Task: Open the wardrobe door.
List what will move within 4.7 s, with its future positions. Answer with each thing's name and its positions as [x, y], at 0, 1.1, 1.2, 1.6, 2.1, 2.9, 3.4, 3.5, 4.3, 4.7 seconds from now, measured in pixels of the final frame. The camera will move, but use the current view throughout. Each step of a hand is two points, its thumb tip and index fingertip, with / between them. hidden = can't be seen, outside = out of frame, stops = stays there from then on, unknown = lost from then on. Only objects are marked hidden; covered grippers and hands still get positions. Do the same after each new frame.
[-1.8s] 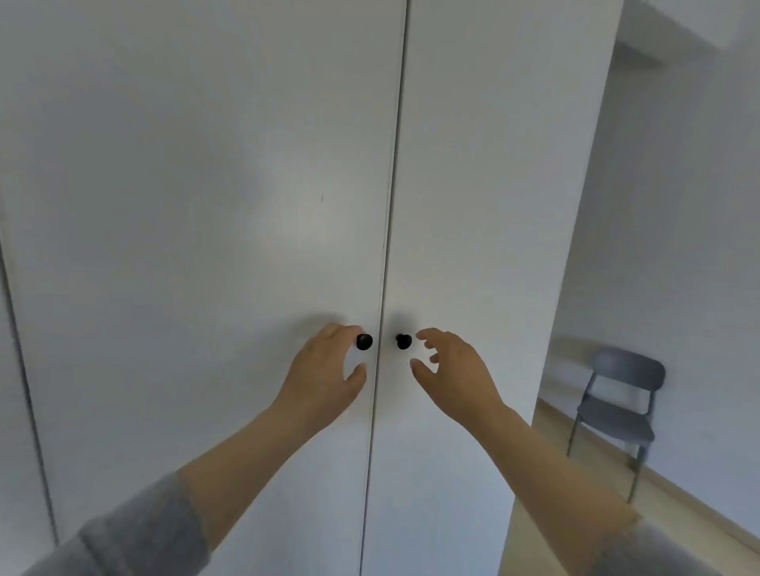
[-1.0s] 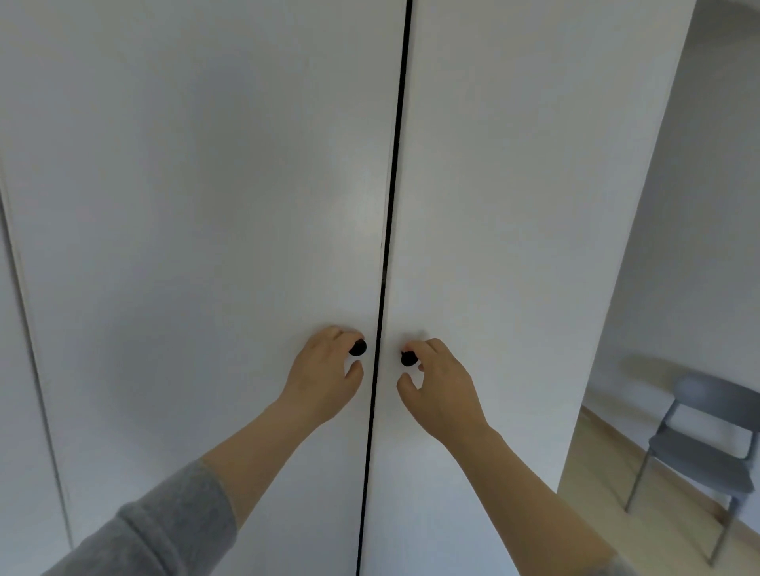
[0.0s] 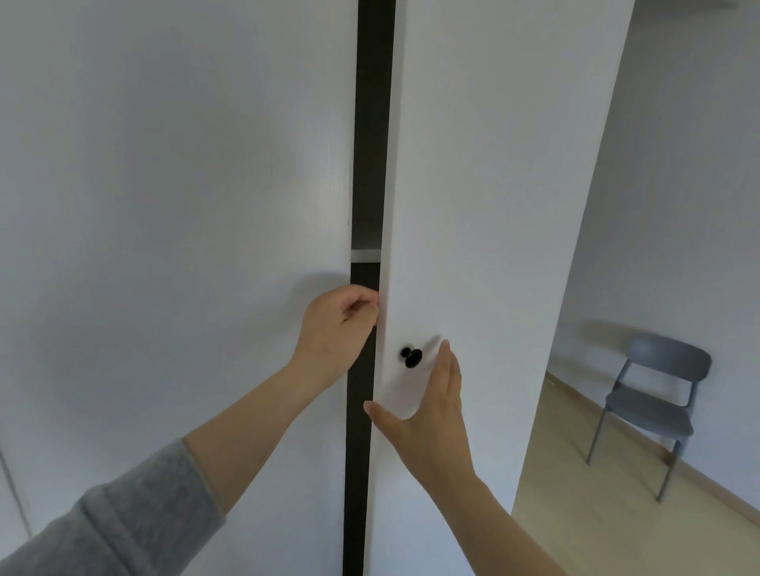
white wardrobe door with black knob: [475, 285] [532, 347] [552, 355] [684, 395] [749, 396] [671, 322] stops
white wardrobe door with black knob: [172, 285] [172, 285] [172, 285] [172, 285] [172, 285] [172, 285] [182, 286] [184, 285] [233, 333] [224, 330]
left hand: [368, 304]/[389, 304] [426, 380]/[437, 371] [448, 390]/[461, 384] [549, 426]/[557, 422] [657, 472]/[681, 469] [424, 405]/[431, 395] [336, 334]/[330, 315] [337, 336]/[336, 325] [329, 405]/[341, 384] [311, 422]/[292, 373]
right hand: [364, 404]/[440, 339] [468, 477]/[521, 380] [497, 492]/[528, 399] [688, 552]/[674, 516] outside [549, 453]/[544, 456] [439, 397]/[433, 396] [446, 393]/[441, 392] [365, 284]/[342, 277] [359, 304]/[342, 308]

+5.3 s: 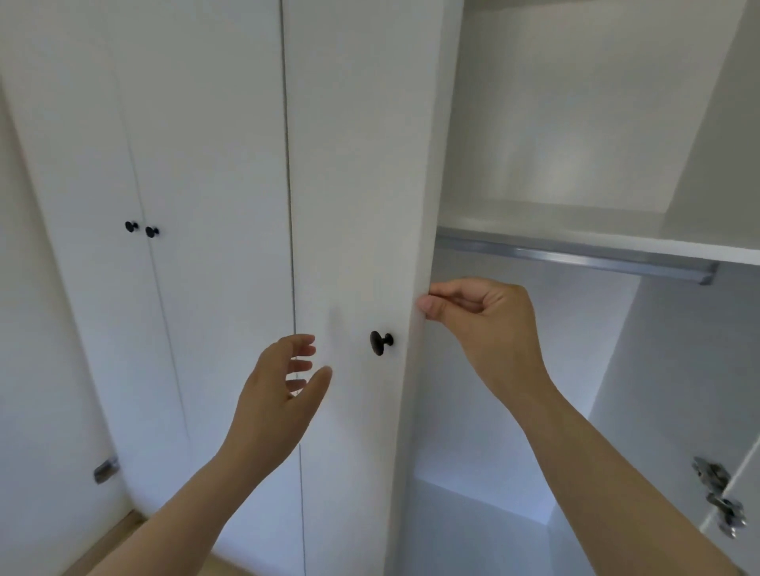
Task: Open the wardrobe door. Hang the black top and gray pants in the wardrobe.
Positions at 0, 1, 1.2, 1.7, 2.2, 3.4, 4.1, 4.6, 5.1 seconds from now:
white wardrobe door with black knob: [356, 285] [155, 237] [145, 238] [154, 257] stops
left hand: [322, 368]/[314, 342] outside outside outside [308, 339]/[311, 315] outside unknown
right hand: [420, 302]/[423, 290] [11, 290]/[35, 302] [3, 288]/[32, 305] [101, 312]/[86, 315] [411, 315]/[408, 312] unknown

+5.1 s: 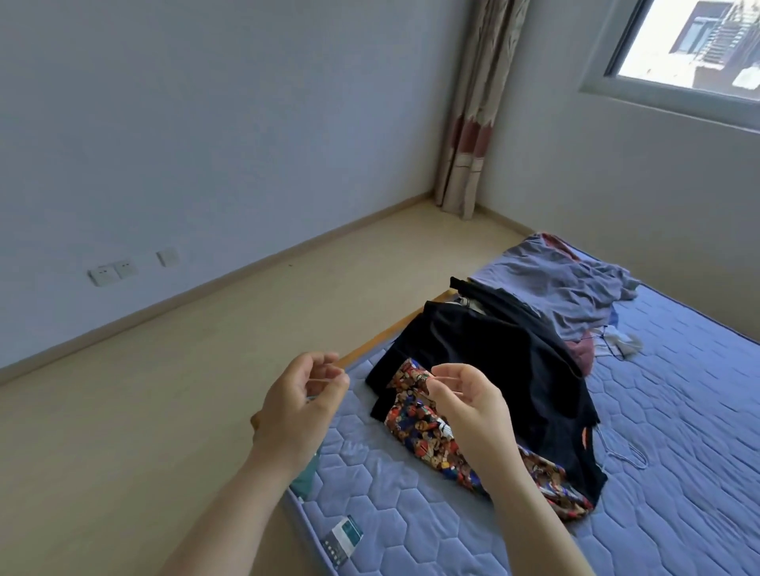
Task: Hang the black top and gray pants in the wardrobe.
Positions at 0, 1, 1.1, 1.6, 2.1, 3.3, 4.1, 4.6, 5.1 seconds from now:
black top with patterned sleeve on white hanger: [505, 386] [505, 386] [505, 386] [505, 386] [505, 386] [505, 386] [505, 386] [505, 386] [520, 411]
left hand: [348, 374]/[342, 362] [218, 222]/[222, 216] [230, 210]/[234, 204] [285, 178]/[290, 173] [334, 169]/[336, 162] [495, 191]/[501, 188] [558, 262]/[565, 265] [595, 333]/[599, 338] [597, 392]/[600, 394]
right hand: [434, 381]/[431, 372] [271, 255]/[271, 250] [278, 242]/[281, 238] [319, 208]/[322, 205] [342, 201]/[346, 200] [483, 222]/[486, 221] [550, 296]/[554, 298] [575, 367]/[579, 371] [590, 430]/[592, 436]

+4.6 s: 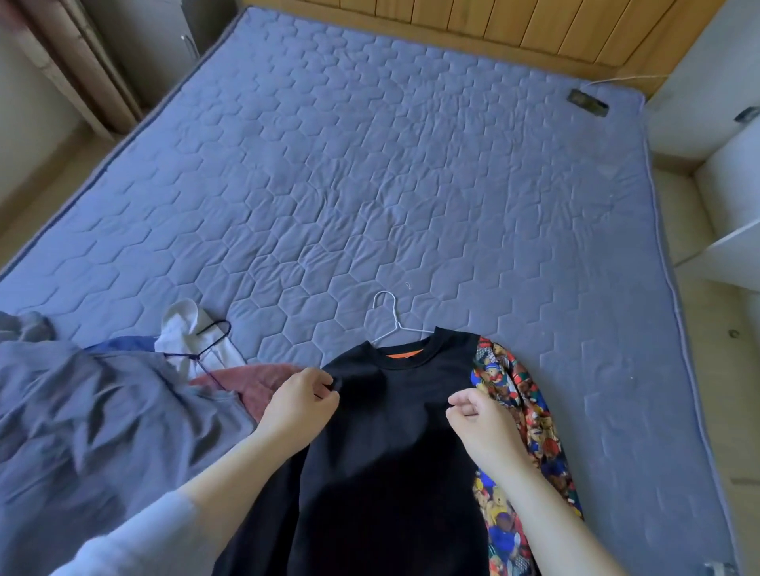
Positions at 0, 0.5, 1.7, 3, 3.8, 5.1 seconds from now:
black top with patterned sleeve on white hanger: [392, 469] [400, 440] [408, 457] outside hidden outside
left hand: [333, 390]/[332, 380] [355, 353]/[346, 348] [405, 354]/[368, 367] unknown
right hand: [450, 409]/[446, 400] [442, 355]/[441, 351] [463, 342]/[462, 341] unknown

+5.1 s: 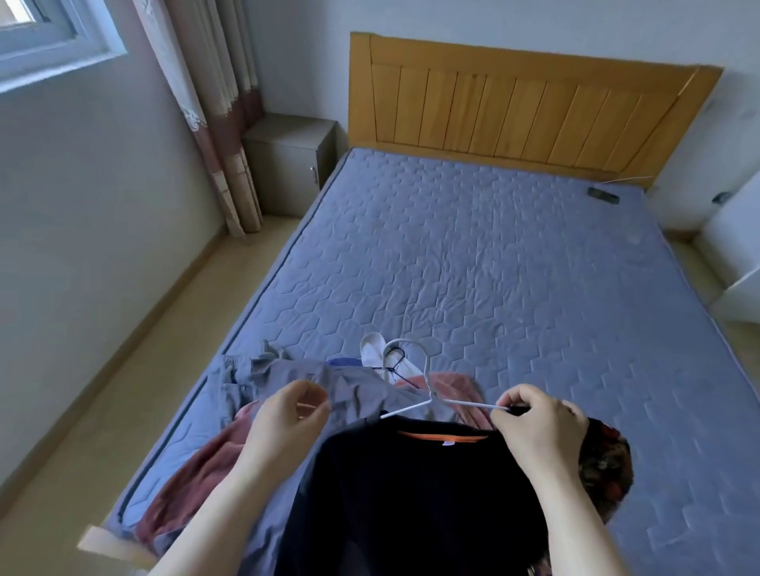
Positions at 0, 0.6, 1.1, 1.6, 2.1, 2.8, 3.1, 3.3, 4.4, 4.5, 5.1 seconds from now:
black top with patterned sleeve on white hanger: [427, 511] [408, 445] [401, 426] [409, 421] [407, 421] [410, 426] [416, 444] [433, 460] outside outside hidden
gray garment on purple hanger: [327, 404] [327, 404] [327, 404] [327, 415] [333, 423] [366, 395] [369, 396] [351, 400] outside outside hidden
left hand: [326, 404]/[329, 403] [352, 367]/[352, 363] [359, 362]/[358, 362] [370, 364]/[365, 363] [370, 368]/[359, 371] [379, 358]/[363, 367] [373, 357]/[356, 374] [363, 353]/[343, 373] outside outside unknown
right hand: [497, 408]/[500, 412] [479, 385]/[478, 383] [454, 370]/[452, 367] [454, 379]/[453, 375] [452, 382]/[450, 378] [465, 382]/[470, 379] [489, 397]/[496, 395] [518, 396]/[525, 395] unknown

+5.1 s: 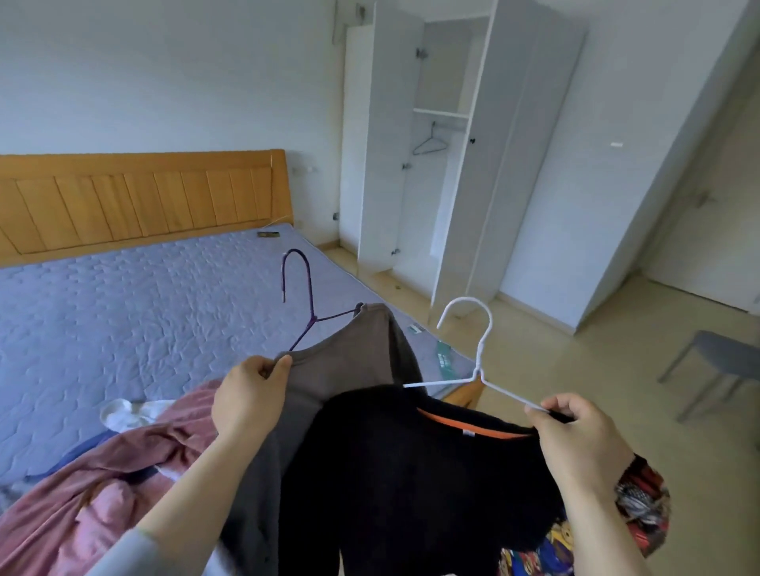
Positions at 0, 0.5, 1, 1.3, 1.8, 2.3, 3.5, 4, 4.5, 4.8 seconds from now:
black top with patterned sleeve on white hanger: [433, 499] [499, 500] [492, 458] [530, 437] [614, 389] [634, 333] [630, 265] [604, 243] [566, 234] [533, 227]
gray garment on purple hanger: [303, 398] [382, 432] [412, 399] [460, 384] [548, 346] [577, 302] [595, 253] [580, 231] [550, 227] [519, 226]
left hand: [283, 352]/[281, 375] [391, 355]/[386, 376] [430, 352]/[423, 374] [475, 341]/[468, 361] [546, 312]/[546, 327] [582, 276]/[579, 290] [585, 239]/[582, 249] [569, 225]/[570, 232] [528, 223]/[530, 224] [502, 219]/[501, 223]
right hand: [531, 403]/[542, 413] [585, 459]/[585, 460] [561, 408]/[551, 427] [594, 394]/[589, 413] [664, 351]/[660, 371] [681, 302]/[676, 318] [649, 240]/[650, 249] [617, 220]/[622, 227] [560, 214]/[568, 219] [523, 207]/[530, 212]

